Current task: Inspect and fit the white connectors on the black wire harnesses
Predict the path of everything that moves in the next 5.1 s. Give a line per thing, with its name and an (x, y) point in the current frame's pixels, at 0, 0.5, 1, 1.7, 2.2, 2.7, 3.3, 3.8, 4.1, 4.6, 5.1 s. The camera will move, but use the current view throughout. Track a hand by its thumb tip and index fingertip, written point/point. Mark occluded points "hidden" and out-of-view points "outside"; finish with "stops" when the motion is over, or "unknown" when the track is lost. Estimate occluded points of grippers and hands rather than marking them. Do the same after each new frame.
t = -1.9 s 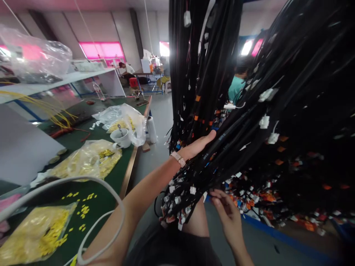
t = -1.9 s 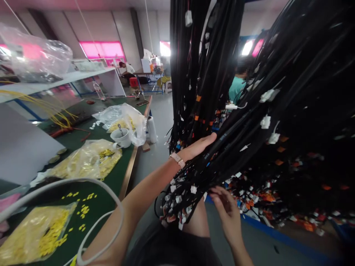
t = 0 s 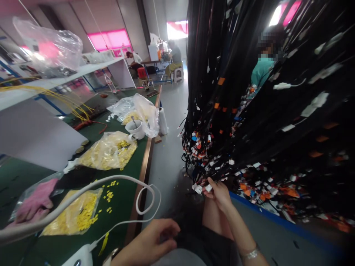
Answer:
bundle of black wire harnesses: (277, 133) (260, 137) (261, 133) (271, 126) (272, 129) (275, 129) (266, 127) (264, 127) stops
small white connector: (209, 188) (198, 200) (201, 203) (201, 197) (208, 194) (206, 195) (203, 189) (200, 193) (199, 195) (198, 196) (195, 196)
small yellow clip: hidden hidden hidden (114, 182) hidden hidden hidden hidden hidden (196, 195) hidden
left hand: (174, 246)/(179, 234) (103, 216)/(105, 213) (118, 184)/(118, 184) (115, 186)/(115, 188) (178, 264)/outside (202, 194)/(202, 193) (192, 186)/(193, 186) (194, 190)/(194, 191) (195, 196)/(197, 196) (195, 197)/(196, 196) (197, 199)/(198, 193)
right hand: (207, 178)/(205, 183) (203, 186)/(202, 194) (205, 187)/(202, 194) (211, 182)/(204, 189) (211, 185)/(204, 189) (209, 193)/(210, 203) (204, 179)/(202, 186) unknown

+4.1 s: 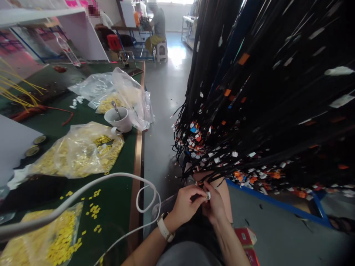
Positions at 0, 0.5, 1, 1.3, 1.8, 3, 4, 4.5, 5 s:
bundle of black wire harnesses: (286, 122) (286, 122) (287, 121) (290, 121) (293, 120) (288, 122) (298, 118) (296, 119) (294, 120)
small white connector: (208, 196) (207, 197) (205, 198) (207, 202) (207, 204) hidden hidden hidden hidden
left hand: (205, 197)/(208, 197) (204, 198)/(206, 197) (208, 202)/(207, 194) (208, 207)/(211, 202) (209, 207)/(210, 206) (202, 197)/(195, 201) (210, 217)/(211, 216) (99, 167)/(103, 167) (112, 150)/(110, 150)
right hand: (204, 182)/(205, 187) (203, 183)/(204, 188) (205, 181)/(200, 192) (212, 186)/(202, 198) (210, 189)/(200, 197) (219, 212)/(215, 208) (218, 195)/(212, 192) unknown

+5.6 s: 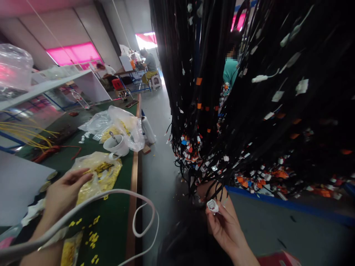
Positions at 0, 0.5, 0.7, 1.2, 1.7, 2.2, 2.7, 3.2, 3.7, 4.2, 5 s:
bundle of black wire harnesses: (258, 118) (259, 121) (259, 121) (260, 120) (261, 120) (263, 123) (261, 126) (261, 126) (259, 123) stops
large white connector: (212, 206) (209, 212) (210, 219) (210, 224) (211, 223) (214, 230) (212, 230) (212, 228) (211, 226) (210, 225) (211, 228)
yellow plastic insert: hidden hidden (202, 232) (210, 226) outside (113, 195) stops
yellow plastic insert: hidden hidden hidden hidden hidden hidden hidden hidden (100, 196) outside (209, 231)
left hand: (85, 174)/(82, 173) outside (202, 235)/(205, 231) (207, 222)/(210, 219) outside (110, 191)/(111, 187) (97, 221)/(97, 222) (99, 193)/(102, 189) (106, 198)/(107, 197) outside (206, 228)/(205, 227)
right hand: (215, 203)/(213, 201) (212, 213)/(212, 208) (213, 220)/(213, 212) (212, 222)/(210, 211) (215, 224)/(214, 217) (220, 231)/(219, 224) (218, 232)/(217, 224) (217, 231)/(216, 223) (215, 226)/(214, 219) (215, 225)/(214, 219) (216, 231)/(214, 219)

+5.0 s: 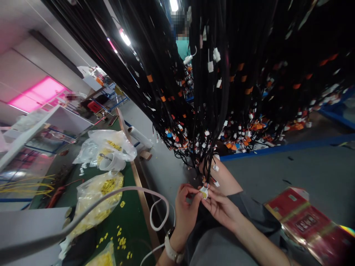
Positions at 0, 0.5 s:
left hand: (200, 193)/(199, 193) (208, 198)/(207, 192)

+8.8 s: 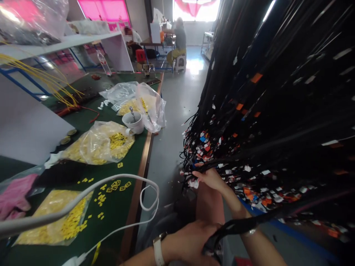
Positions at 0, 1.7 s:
bundle of black wire harnesses: (291, 144) (284, 166)
left hand: outside/(225, 235) (194, 199)/(190, 195)
right hand: (193, 173)/(192, 167) (201, 185)/(199, 190)

